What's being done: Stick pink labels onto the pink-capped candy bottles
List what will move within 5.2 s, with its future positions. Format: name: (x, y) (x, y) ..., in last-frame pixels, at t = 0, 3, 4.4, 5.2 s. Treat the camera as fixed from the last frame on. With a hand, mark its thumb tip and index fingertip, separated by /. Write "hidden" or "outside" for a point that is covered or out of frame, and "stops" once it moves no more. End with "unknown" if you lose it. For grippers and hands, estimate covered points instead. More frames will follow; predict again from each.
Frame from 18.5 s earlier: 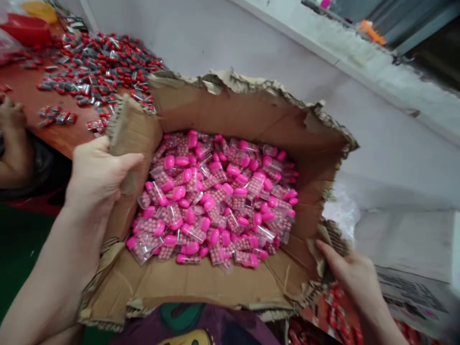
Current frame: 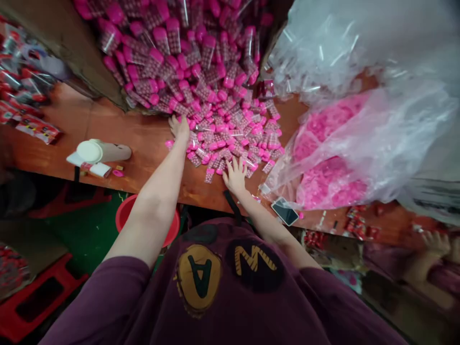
left hand: (185, 116)/(180, 108) (252, 208)/(247, 195) (252, 206)/(255, 199) (246, 207)/(249, 204)
right hand: (224, 170)/(227, 159) (269, 231)/(266, 231) (258, 200)/(251, 194) (253, 193)/(250, 186)

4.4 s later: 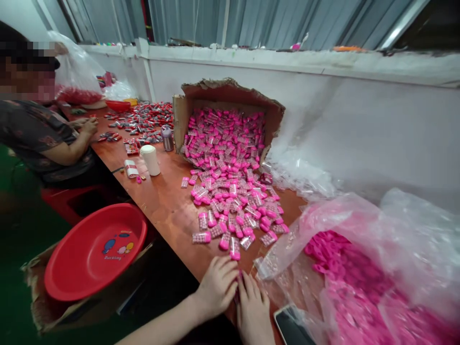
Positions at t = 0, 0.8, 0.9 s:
left hand: (231, 277)/(239, 266) (222, 265)/(228, 263) (207, 244)/(211, 241)
right hand: (245, 293)/(236, 275) (237, 242)/(235, 236) (232, 208)/(230, 206)

